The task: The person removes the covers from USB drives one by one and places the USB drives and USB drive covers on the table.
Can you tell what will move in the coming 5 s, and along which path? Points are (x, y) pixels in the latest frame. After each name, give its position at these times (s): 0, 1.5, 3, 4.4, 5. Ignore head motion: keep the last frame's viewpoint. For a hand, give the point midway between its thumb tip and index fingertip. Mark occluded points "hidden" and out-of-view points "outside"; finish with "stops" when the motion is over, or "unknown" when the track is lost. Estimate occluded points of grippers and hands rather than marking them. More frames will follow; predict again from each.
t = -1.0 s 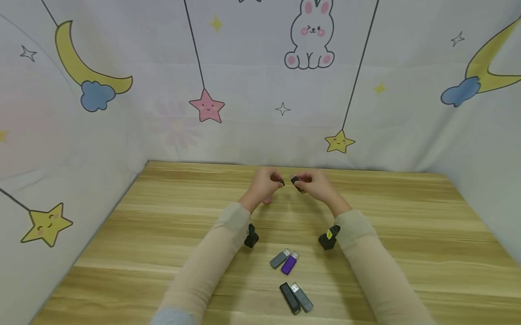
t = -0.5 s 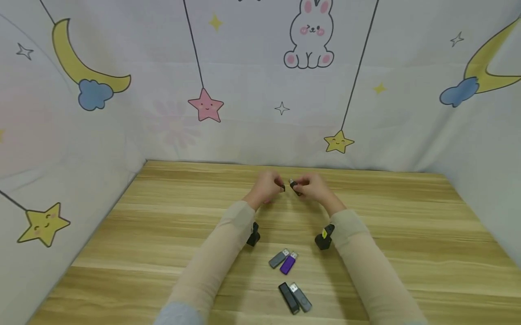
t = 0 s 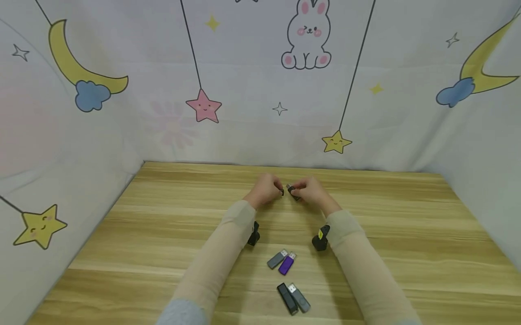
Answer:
left hand: (277, 192) (278, 191) (278, 189) (283, 204) (287, 232)
right hand: (287, 189) (286, 191) (288, 189) (297, 201) (300, 231)

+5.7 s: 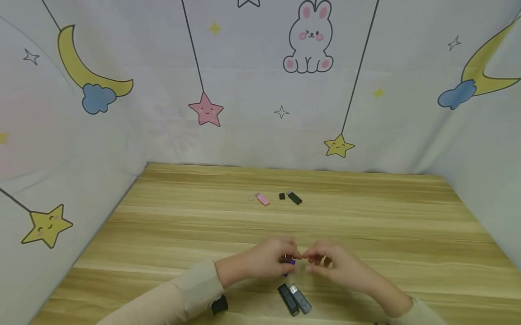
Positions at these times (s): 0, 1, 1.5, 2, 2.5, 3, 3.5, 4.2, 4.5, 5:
gray USB drive: (301, 301) (301, 301) (301, 301) (301, 300) (304, 294) (304, 292) (305, 291) (306, 289) (307, 285) (307, 273)
clear USB cap: (293, 289) hidden hidden hidden hidden hidden hidden hidden hidden (297, 271)
left hand: (294, 263) (296, 279) (297, 282) (296, 284) (296, 280) (296, 281) (295, 284) (295, 283) (296, 279) (294, 271)
right hand: (298, 263) (297, 287) (295, 293) (295, 296) (298, 293) (300, 290) (300, 291) (301, 289) (302, 284) (303, 274)

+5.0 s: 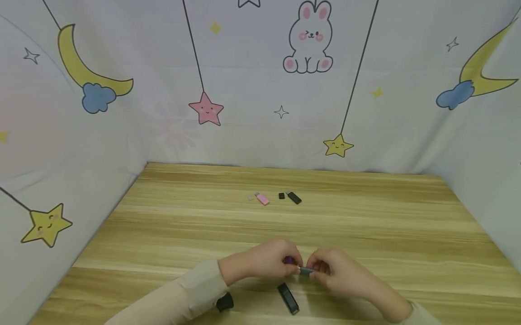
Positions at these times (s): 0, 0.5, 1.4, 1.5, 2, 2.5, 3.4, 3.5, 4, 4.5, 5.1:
gray USB drive: (307, 272) (305, 272) (307, 271) (307, 271) (307, 272) (307, 271) (309, 270) (309, 270) (309, 270) (310, 267) (316, 260)
clear USB cap: (297, 270) (295, 269) (296, 270) (296, 270) (296, 272) (297, 270) (299, 269) (299, 269) (299, 270) (298, 266) (298, 259)
left hand: (294, 270) (292, 272) (294, 271) (294, 271) (295, 273) (295, 273) (296, 271) (296, 271) (296, 272) (295, 268) (294, 258)
right hand: (302, 273) (301, 273) (293, 273) (293, 274) (292, 276) (292, 274) (294, 272) (294, 272) (295, 272) (297, 269) (304, 261)

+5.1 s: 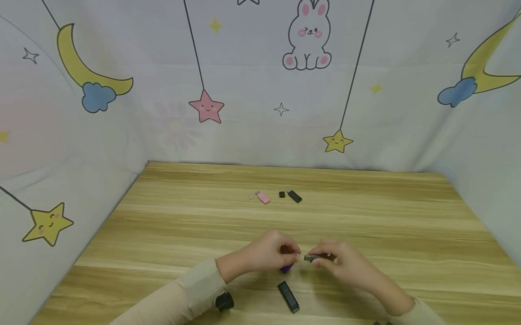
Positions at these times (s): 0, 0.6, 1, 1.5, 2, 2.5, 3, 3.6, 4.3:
gray USB drive: (316, 258) (321, 249) (324, 235) (331, 217) (333, 203) (333, 189) (334, 177) (336, 175) (330, 179)
clear USB cap: (298, 256) (295, 248) (299, 230) hidden hidden hidden hidden hidden hidden
left hand: (294, 256) (292, 247) (295, 230) (300, 212) (300, 199) (302, 185) (302, 179) stops
right hand: (304, 258) (309, 249) (315, 236) (321, 218) (324, 203) (324, 189) (325, 178) (328, 174) (323, 175)

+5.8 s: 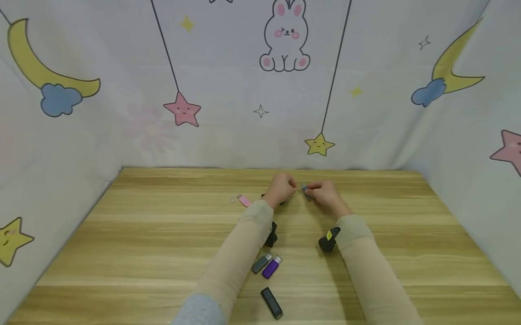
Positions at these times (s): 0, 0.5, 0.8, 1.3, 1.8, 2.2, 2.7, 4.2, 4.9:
left hand: (290, 188) (290, 191) (289, 191) (288, 191) (288, 192) (285, 192) (288, 191) (276, 201) (263, 237)
right hand: (301, 189) (299, 193) (299, 192) (299, 192) (299, 192) (299, 192) (300, 190) (292, 195) (288, 221)

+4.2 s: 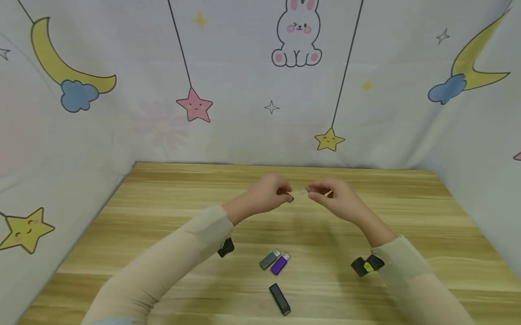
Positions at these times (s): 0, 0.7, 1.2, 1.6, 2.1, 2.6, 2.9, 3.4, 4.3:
left hand: (287, 197) (274, 232) (270, 261) (271, 273) (272, 280) (271, 283) (271, 284) (271, 288) (270, 292)
right hand: (303, 190) (299, 216) (293, 244) (286, 264) (280, 283) (277, 290) (276, 292) (273, 296) (272, 298)

